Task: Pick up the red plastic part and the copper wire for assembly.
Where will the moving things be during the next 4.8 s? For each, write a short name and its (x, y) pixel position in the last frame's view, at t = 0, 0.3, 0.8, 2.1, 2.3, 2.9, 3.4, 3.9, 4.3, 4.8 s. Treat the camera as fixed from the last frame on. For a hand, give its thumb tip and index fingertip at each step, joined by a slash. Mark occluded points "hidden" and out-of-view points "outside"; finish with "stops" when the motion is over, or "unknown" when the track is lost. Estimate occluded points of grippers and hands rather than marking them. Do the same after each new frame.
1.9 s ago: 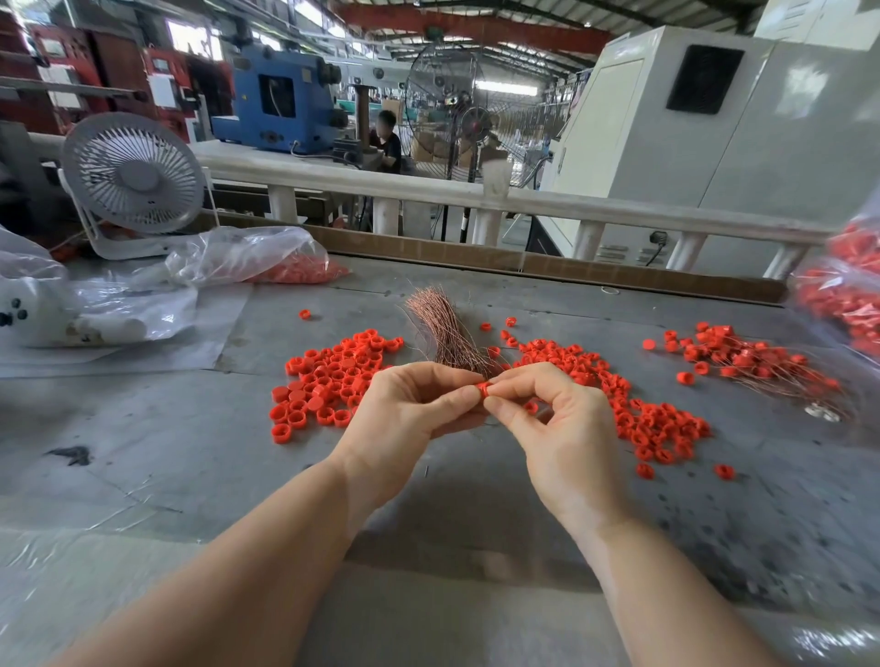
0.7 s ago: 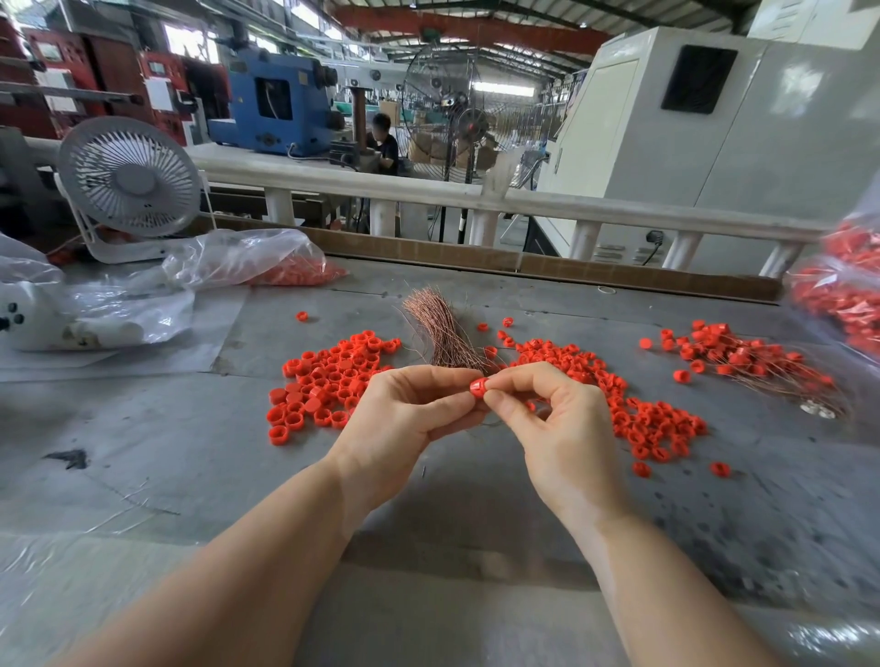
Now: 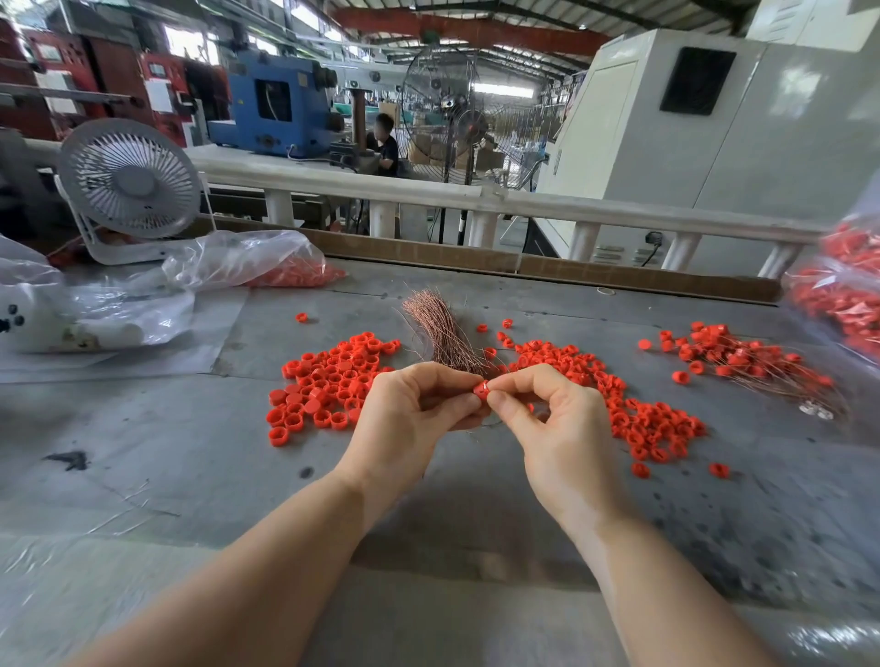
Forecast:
red plastic cap: (481, 391) (480, 391) (473, 394) (458, 388) (469, 394) (464, 376) (465, 380) (472, 386) (467, 392) (471, 394)
thin copper wire: hidden hidden hidden (486, 421) (486, 421) (485, 419) (480, 380) (478, 407) (476, 427) (472, 443)
left hand: (475, 403)/(485, 387) (475, 402)/(485, 383) (487, 412)/(484, 389) (466, 392)/(479, 379) (473, 401)/(481, 387) (458, 381)/(480, 367) (461, 380)/(486, 362) (472, 394)/(489, 376) (472, 399)/(487, 377) (477, 405)/(471, 375)

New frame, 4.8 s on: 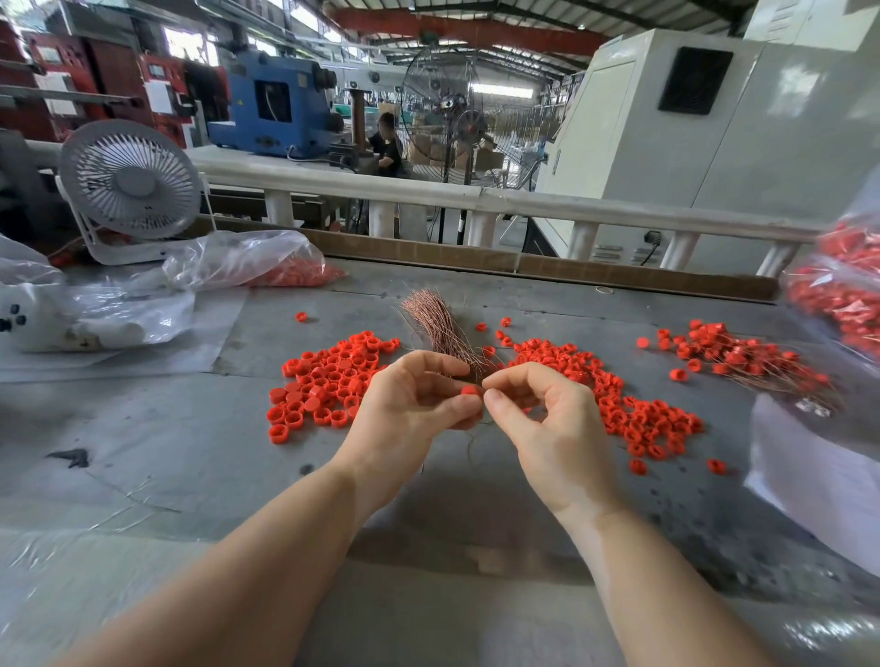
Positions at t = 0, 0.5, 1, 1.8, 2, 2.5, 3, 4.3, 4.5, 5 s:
red plastic cap: (469, 392) (476, 401) (475, 387) (481, 383) (481, 388) (483, 379) (498, 378) (476, 391) (478, 392) (488, 392)
thin copper wire: (470, 440) (488, 430) (441, 428) hidden hidden hidden (407, 405) (446, 438) (449, 437) (461, 447)
left hand: (475, 403)/(469, 373) (485, 418)/(475, 388) (473, 379)/(478, 395) (481, 393)/(484, 383) (479, 398)/(482, 391) (482, 389)/(485, 379) (410, 361)/(433, 350) (481, 408)/(465, 367) (481, 409)/(465, 367) (492, 415)/(478, 374)
right hand: (483, 390)/(479, 391) (482, 389)/(474, 392) (470, 395)/(467, 384) (472, 386)/(474, 387) (473, 390)/(478, 398) (472, 381)/(476, 386) (491, 385)/(497, 361) (489, 392)/(478, 380) stops

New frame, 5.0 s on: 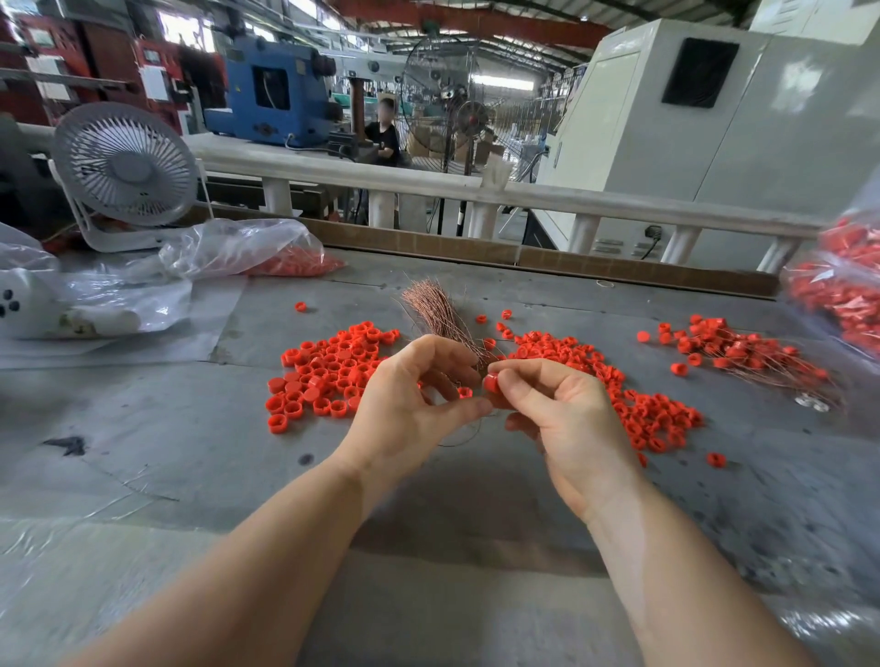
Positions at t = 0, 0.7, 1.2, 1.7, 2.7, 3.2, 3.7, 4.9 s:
left hand: (495, 406)/(482, 365) (492, 407)/(486, 403) (506, 428)/(491, 396) (511, 444)/(499, 399) (494, 400)/(495, 374) (486, 395)/(502, 376) (493, 401)/(504, 380) (474, 395)/(485, 363)
right hand: (494, 374)/(485, 370) (481, 390)/(466, 404) (473, 390)/(471, 391) (464, 402)/(465, 388) (489, 380)/(470, 375) (490, 382)/(478, 366) (487, 383)/(479, 374) (492, 375)/(490, 373)

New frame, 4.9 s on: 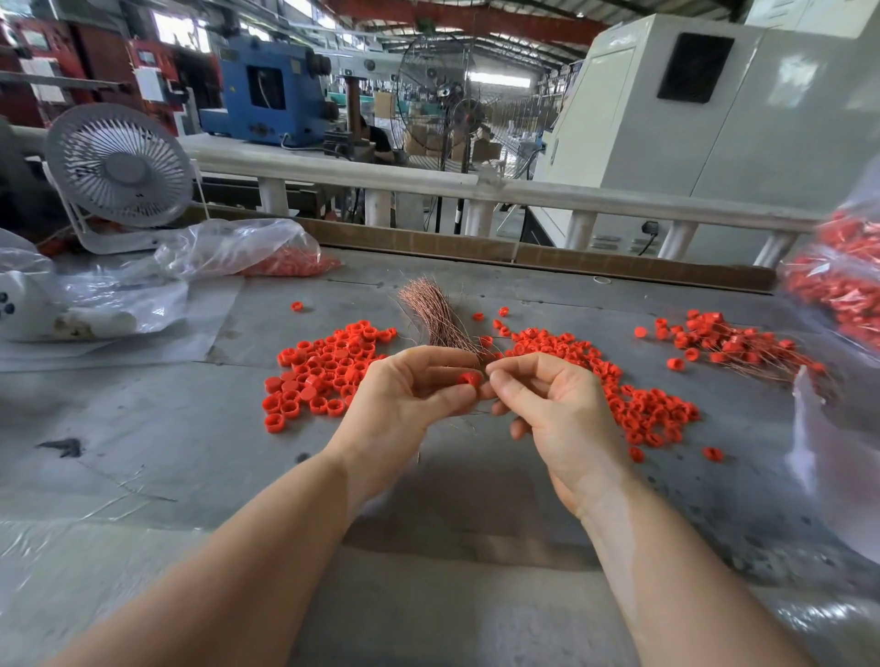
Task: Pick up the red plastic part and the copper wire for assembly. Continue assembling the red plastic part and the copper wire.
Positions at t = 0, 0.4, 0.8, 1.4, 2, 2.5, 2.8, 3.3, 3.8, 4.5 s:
red plastic cap: (470, 380) (473, 375) (467, 388) hidden hidden (480, 393) (479, 398) (486, 393) (484, 381) hidden
left hand: (470, 393)/(481, 361) (469, 387)/(484, 359) (475, 394)/(484, 377) (498, 410)/(508, 413) (494, 411)/(514, 413) (494, 406)/(496, 386) (491, 409)/(492, 402) (499, 409)/(503, 383) (487, 390)/(496, 389) (471, 387)/(482, 379)
right hand: (488, 373)/(486, 371) (488, 371)/(486, 371) (481, 379)/(480, 384) (459, 380)/(483, 426) (462, 373)/(495, 430) (508, 342)/(478, 397) (510, 349)/(474, 393) (498, 360)/(484, 403) (497, 359)/(488, 411) (484, 368)/(482, 401)

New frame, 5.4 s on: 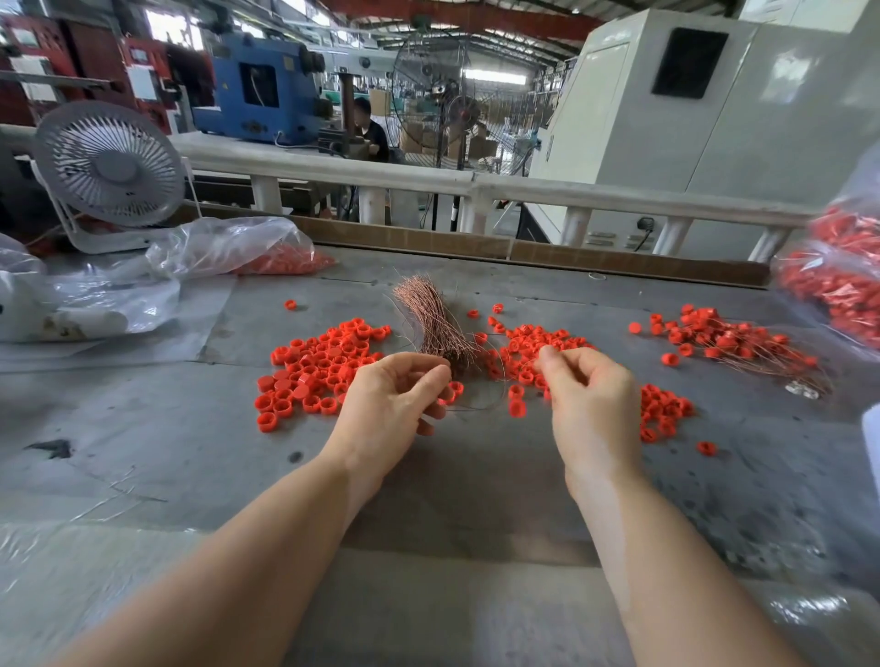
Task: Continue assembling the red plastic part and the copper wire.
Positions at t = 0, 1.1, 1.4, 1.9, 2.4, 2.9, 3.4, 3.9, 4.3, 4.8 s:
red plastic cap: hidden hidden hidden hidden hidden hidden (415, 401) (451, 369) (477, 379) (483, 393)
left hand: (443, 370)/(453, 367) (453, 396)/(464, 391) (454, 396)/(463, 391) (454, 400)/(465, 393) (449, 393)/(460, 388) (423, 387)/(433, 373) (428, 393)/(438, 386) (458, 377)/(464, 361) (468, 387)/(492, 376) (483, 405)/(496, 388)
right hand: (545, 343)/(536, 374) (687, 407)/(744, 377) (688, 407)/(737, 362) (546, 374)/(529, 359) (498, 394)/(486, 371) (528, 382)/(498, 370) (501, 377)/(493, 370) (503, 377)/(494, 370) (498, 390)/(487, 390) (563, 384)/(539, 351)

